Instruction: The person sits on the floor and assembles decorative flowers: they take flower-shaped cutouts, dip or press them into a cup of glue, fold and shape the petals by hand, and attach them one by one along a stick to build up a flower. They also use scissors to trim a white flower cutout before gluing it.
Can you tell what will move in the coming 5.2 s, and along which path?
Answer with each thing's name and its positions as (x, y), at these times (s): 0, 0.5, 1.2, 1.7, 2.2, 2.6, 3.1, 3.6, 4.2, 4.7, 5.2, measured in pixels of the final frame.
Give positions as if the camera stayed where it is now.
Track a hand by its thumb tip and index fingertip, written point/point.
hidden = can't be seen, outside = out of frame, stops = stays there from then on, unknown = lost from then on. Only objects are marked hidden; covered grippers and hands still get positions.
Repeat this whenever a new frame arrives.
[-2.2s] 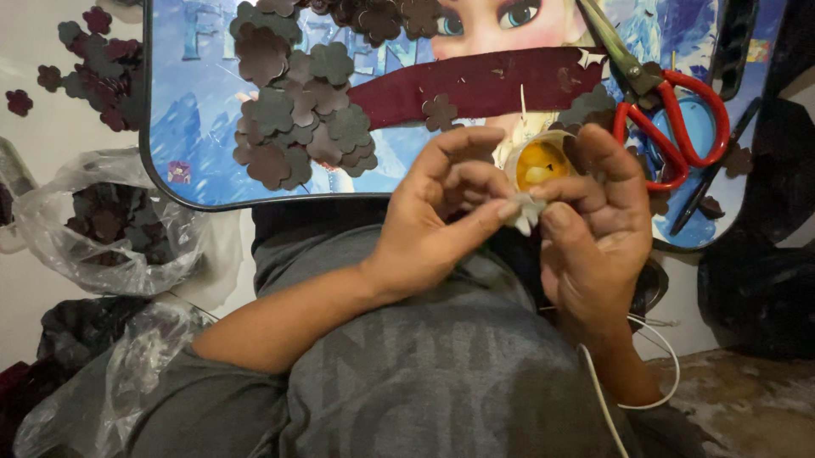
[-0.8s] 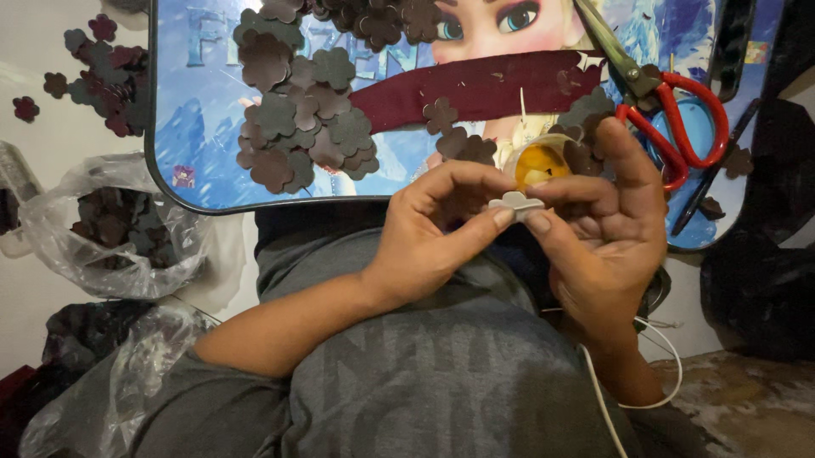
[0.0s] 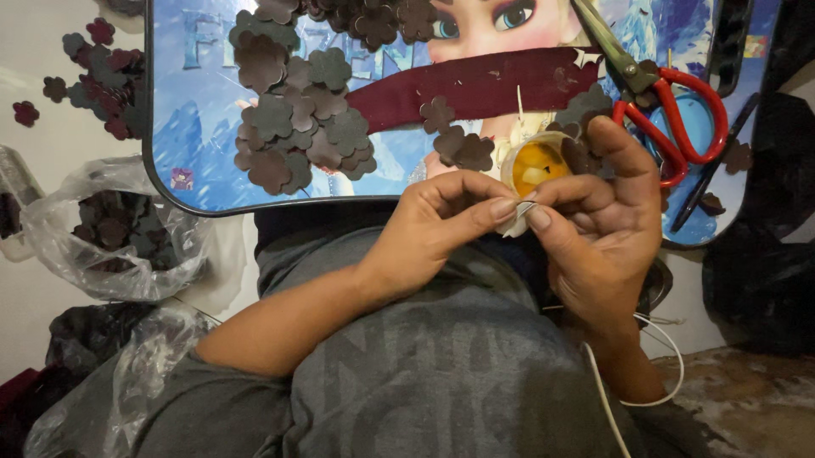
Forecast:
flower cutout, dark brown with a white back: (518, 218) (521, 208) (516, 207) (523, 206) (517, 214) (516, 224) (505, 227) (518, 239) (489, 198) (502, 179) (551, 160)
red-handled scissors: (642, 83) (642, 83) (642, 83) (642, 83) (642, 83) (642, 83) (642, 83) (642, 83) (642, 83) (637, 80) (720, 95)
left hand: (499, 206)/(512, 203) (514, 225)/(520, 192) (511, 221)/(489, 114) (498, 206)/(492, 137) (496, 218)/(484, 132) (499, 222)/(497, 137) (494, 246)/(491, 146) (500, 251)/(514, 202) (483, 204)/(489, 195) (490, 176)/(499, 162) (542, 163)/(551, 150)
right hand: (535, 209)/(602, 127) (536, 205)/(619, 134) (536, 200)/(612, 126) (545, 200)/(644, 150) (550, 217)/(668, 137) (537, 215)/(592, 129) (520, 231)/(572, 127) (566, 236)/(666, 146) (636, 148)/(754, 80) (619, 119)/(726, 11) (682, 176)/outside

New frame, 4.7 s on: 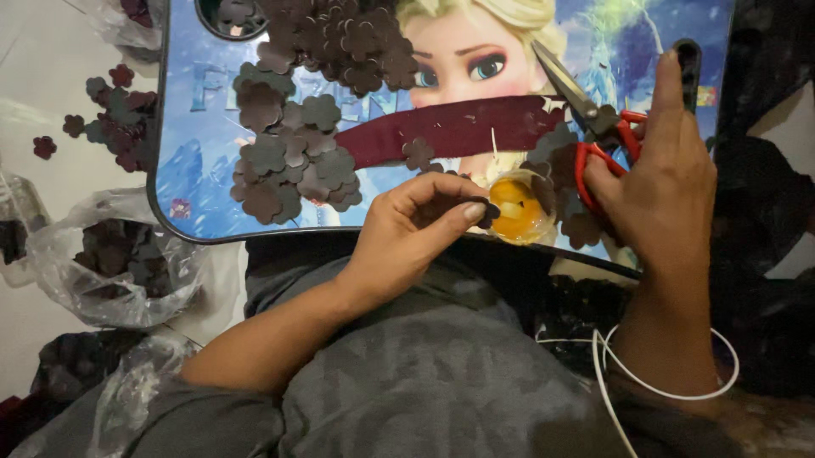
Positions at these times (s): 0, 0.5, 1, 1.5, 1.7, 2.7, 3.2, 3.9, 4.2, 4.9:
flower cutout, dark brown with a white back: (484, 212) (528, 196) (595, 234) (588, 237) (581, 235) (575, 233) (579, 231) (511, 194) (419, 164) (414, 179)
red-handled scissors: (602, 125) (673, 140) (679, 260) (630, 271) (617, 271) (608, 271) (606, 264) (679, 170) (635, 111) (618, 113)
left hand: (473, 210)/(481, 197) (518, 199)/(527, 186) (573, 233)/(586, 206) (575, 239)/(571, 205) (571, 238)/(559, 206) (570, 236)/(550, 204) (569, 232)/(551, 201) (499, 193)/(489, 156) (413, 162)/(394, 130) (408, 178)/(378, 111)
right hand: (596, 158)/(679, 66) (656, 211)/outside (673, 321)/(741, 182) (657, 391)/(681, 205) (646, 386)/(675, 206) (630, 373)/(664, 198) (606, 365)/(670, 206) (608, 223)/outside (608, 154)/(774, 57) (493, 246)/(519, 202)

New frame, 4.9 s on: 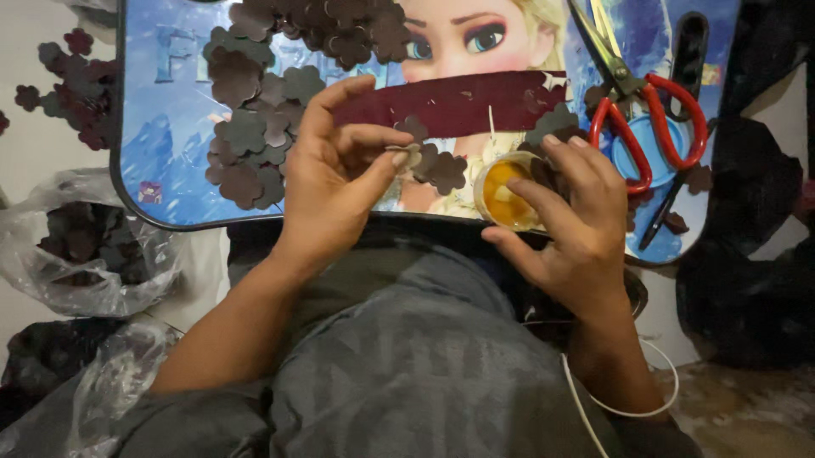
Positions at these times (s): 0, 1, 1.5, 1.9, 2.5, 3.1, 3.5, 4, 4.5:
flower cutout, dark brown with a white back: (405, 158) (409, 175) (423, 179) (450, 190) (485, 226) (482, 225) (482, 223) (481, 220) (488, 235)
left hand: (399, 156)/(366, 82) (400, 165)/(390, 93) (407, 173)/(373, 85) (434, 184)/(390, 80) (473, 220)/(440, 101) (466, 214)/(433, 99) (464, 210)/(433, 96) (465, 208)/(437, 97) (469, 214)/(462, 120)
right hand: (487, 229)/(515, 183) (486, 245)/(527, 190) (491, 272)/(530, 222) (504, 302)/(530, 249) (508, 249)/(495, 226) (503, 249)/(487, 228) (547, 266)/(534, 247) (507, 250)/(490, 227) (534, 238)/(594, 201)

